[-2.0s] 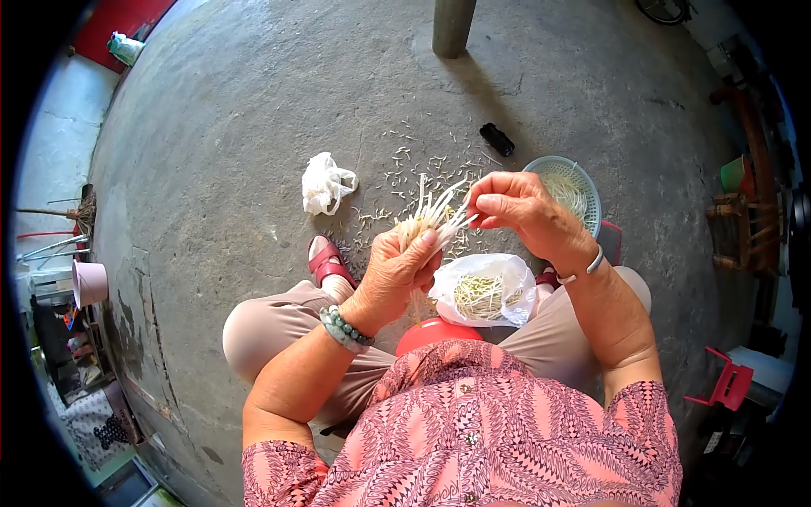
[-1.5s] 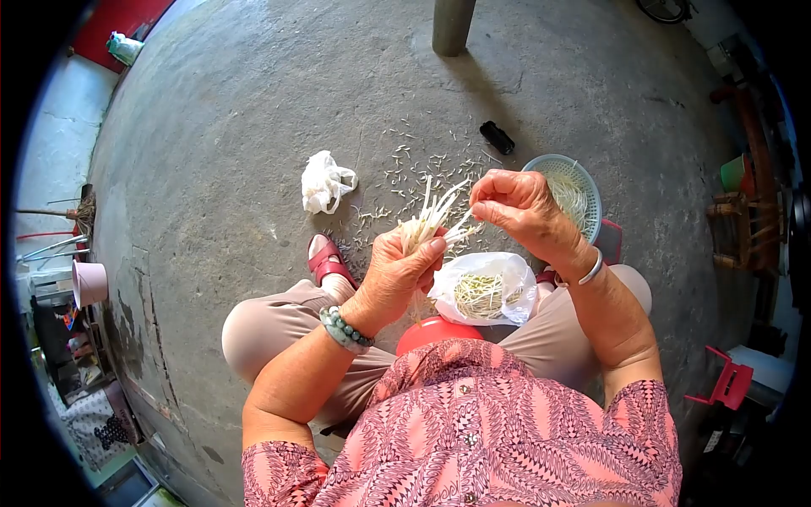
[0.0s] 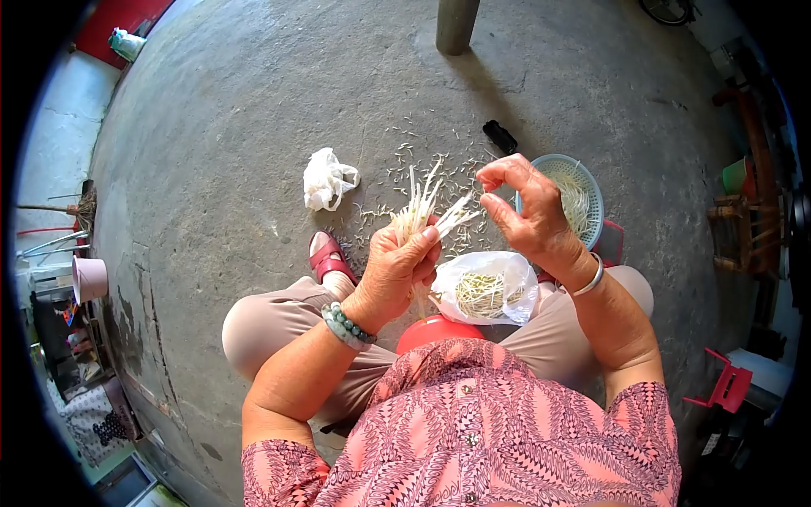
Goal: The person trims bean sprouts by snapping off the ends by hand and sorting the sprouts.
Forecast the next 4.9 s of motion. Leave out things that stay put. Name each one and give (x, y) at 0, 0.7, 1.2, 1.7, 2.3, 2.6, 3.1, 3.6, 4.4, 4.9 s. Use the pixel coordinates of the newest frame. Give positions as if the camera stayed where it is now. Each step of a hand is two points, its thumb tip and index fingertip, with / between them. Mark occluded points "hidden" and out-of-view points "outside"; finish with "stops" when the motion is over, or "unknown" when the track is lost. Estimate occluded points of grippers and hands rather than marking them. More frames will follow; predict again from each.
bunch of bean sprouts: (421, 219) (440, 231) (439, 228) (442, 228) (450, 234) (451, 235) (449, 238) (458, 261) (427, 218) (435, 212)
left hand: (431, 228)/(439, 225) (457, 247)/(461, 243) (451, 241)/(460, 244) (449, 240)/(459, 242) (449, 243)/(466, 244) (452, 250)/(470, 247) (452, 247)/(467, 254) (455, 244)/(482, 252) (410, 197)/(446, 180) (426, 196)/(456, 178)
right hand: (485, 200)/(487, 180) (463, 230)/(465, 218) (473, 216)/(474, 210) (484, 196)/(488, 193) (487, 173)/(470, 176) (483, 186)/(476, 184) (498, 187)/(482, 171) (478, 180)/(443, 194) (484, 202)/(478, 209) (450, 240)/(459, 215)

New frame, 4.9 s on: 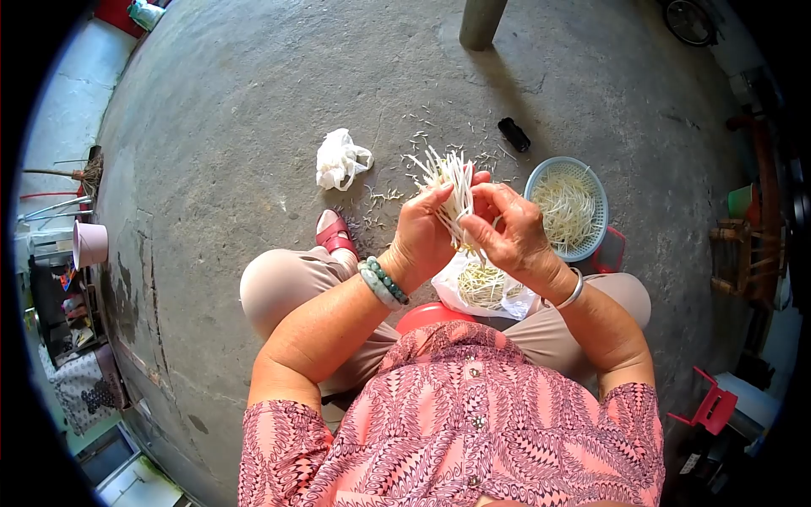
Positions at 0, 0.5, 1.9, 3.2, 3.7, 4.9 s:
bunch of bean sprouts: (452, 196) (462, 189) (469, 218) (466, 222) (474, 227) (482, 239)
left hand: (446, 181)/(474, 167) (478, 195)/(489, 180) (477, 205)/(493, 193) (486, 221)/(491, 219) (484, 231)/(501, 220) (461, 225)/(502, 228)
right hand: (465, 225)/(475, 202) (471, 214)/(475, 198) (496, 209)/(484, 208) (521, 183)/(519, 202) (503, 192)/(494, 184) (505, 221)/(487, 213)

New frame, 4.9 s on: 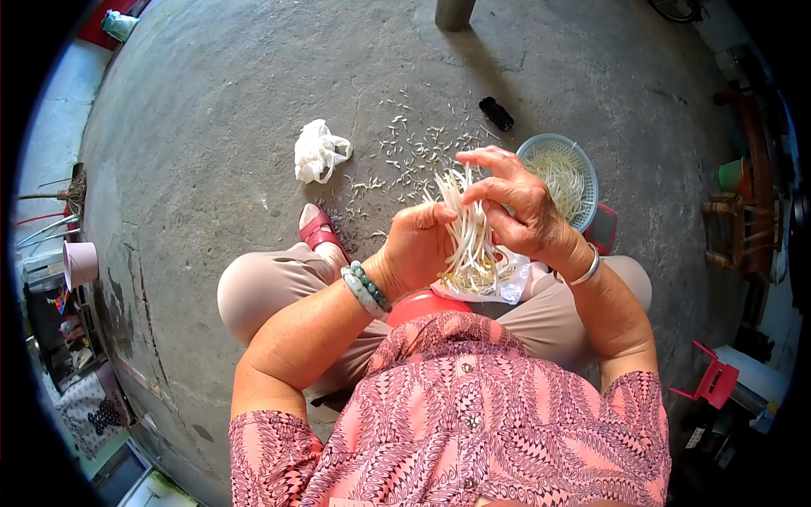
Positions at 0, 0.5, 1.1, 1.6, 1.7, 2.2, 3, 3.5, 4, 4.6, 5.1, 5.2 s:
bunch of bean sprouts: (466, 223) (451, 200) (451, 193) (453, 194) (453, 194) (444, 194) (437, 189) (436, 187) (437, 185) (437, 181) (418, 169) (411, 168)
left hand: (442, 210)/(487, 209) (432, 181)/(480, 170) (430, 173)/(479, 160) (431, 176)/(479, 164) (433, 178)/(479, 164) (453, 189)/(467, 171) (429, 173)/(457, 157) (426, 170)/(453, 151) (421, 163)/(455, 151) (420, 163)/(451, 149) (402, 154)/(429, 135) (392, 151)/(419, 132)
right hand: (490, 203)/(470, 195) (508, 181)/(498, 164) (521, 183)/(511, 179) (488, 218)/(494, 210) (487, 217)/(490, 209) (502, 203)/(506, 204) (500, 207)/(492, 208) (489, 218)/(484, 217) (505, 181)/(502, 183) (489, 196)/(483, 202) (507, 200)/(502, 210) (520, 195)/(515, 205)

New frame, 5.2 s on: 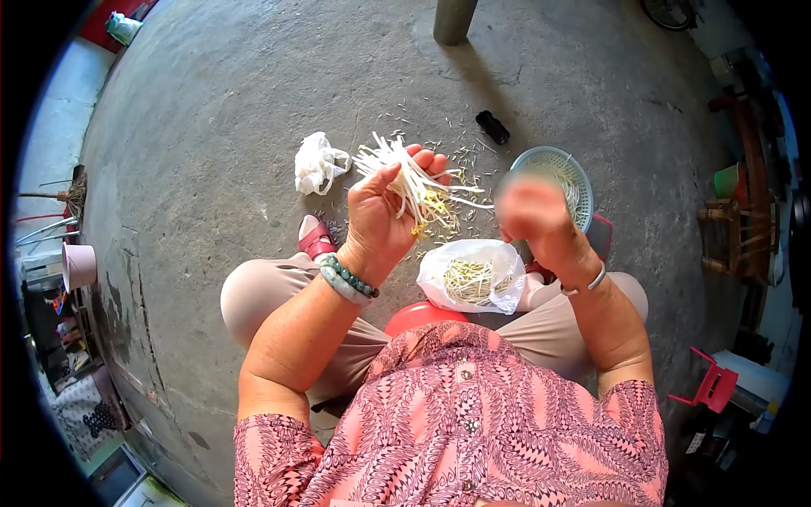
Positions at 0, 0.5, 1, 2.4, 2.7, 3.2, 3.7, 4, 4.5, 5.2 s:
bunch of bean sprouts: (409, 181) (421, 197) (431, 205) (460, 222) (458, 223) (457, 223) (461, 220) (460, 215) (471, 216) (526, 183)
left hand: (391, 166)/(417, 147) (415, 180)/(433, 168) (441, 194)/(451, 188) (434, 209)/(473, 201) (435, 211)/(471, 202) (439, 209)/(476, 200) (437, 208)/(477, 200) (438, 206)/(479, 201) (444, 205)/(484, 201) (506, 169)/(542, 162)
right hand: (513, 207)/(508, 217) (547, 179)/(537, 184) (486, 215)/(488, 212) (481, 223)/(460, 193) (482, 220)/(463, 196) (475, 223)/(474, 183) (476, 225)/(470, 185) (473, 232)/(471, 181) (490, 219)/(485, 184) (614, 207)/(608, 195)

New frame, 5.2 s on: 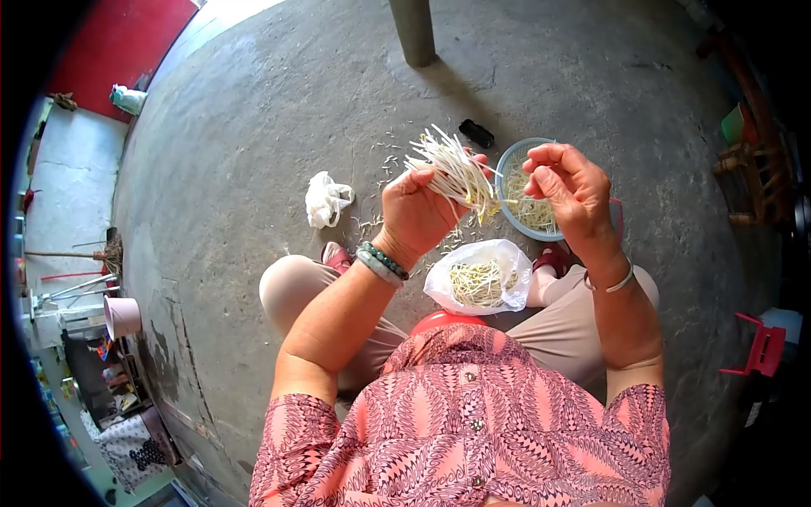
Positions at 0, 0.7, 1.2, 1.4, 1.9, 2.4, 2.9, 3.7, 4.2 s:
bunch of bean sprouts: (455, 174) (531, 198) hidden hidden hidden hidden hidden hidden hidden
white plastic bag of bean sprouts: (479, 278) (479, 278) (479, 278) (479, 278) (477, 276) (451, 279) (449, 275) (447, 276) (442, 277)
left hand: (428, 166)/(471, 151) (507, 167)/(541, 177) (494, 208)/(499, 212) (485, 265)/(487, 269) (442, 301)/(442, 299) (407, 294)/(405, 293) (448, 252)/(460, 231) (436, 276)/(440, 266) (429, 284)/(424, 262)
right hand: (538, 170)/(532, 160) (630, 160)/(620, 148) (611, 154)/(604, 145) (596, 149)/(590, 143) (568, 150)/(558, 140) (540, 155)/(531, 145) (523, 161)/(515, 152) (514, 167)/(508, 159) (508, 173)/(500, 165)

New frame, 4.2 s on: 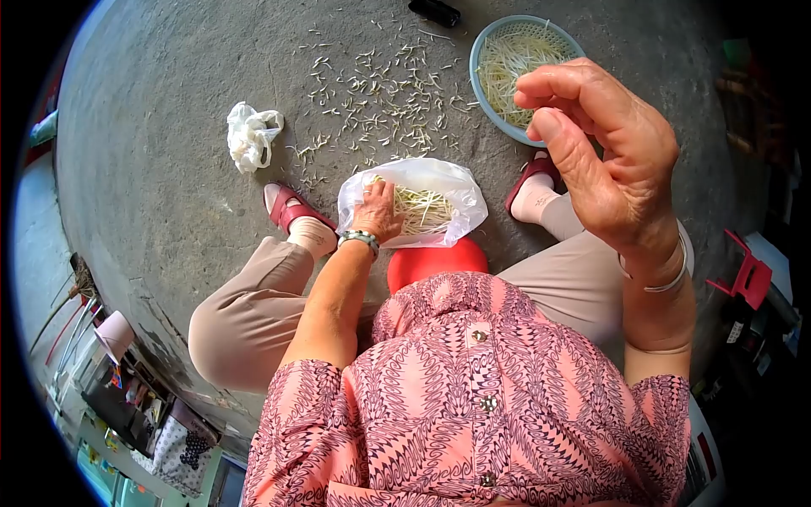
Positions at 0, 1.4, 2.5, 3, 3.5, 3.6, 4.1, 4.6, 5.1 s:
left hand: (399, 216)/(387, 188) (386, 205)/(381, 203) (412, 210)/(385, 188) (402, 209)/(392, 197) (397, 213)/(389, 198) (399, 215)/(389, 200) (398, 214)/(393, 207) (396, 204)/(395, 199) (390, 211)/(392, 202)
right hand: (549, 113)/(530, 91) (522, 110)/(507, 87) (518, 117)/(500, 91) (491, 119)/(468, 94) (462, 111)/(441, 96) (459, 116)/(438, 101) (481, 128)/(456, 114) (449, 122)/(430, 113) (450, 146)/(450, 130)

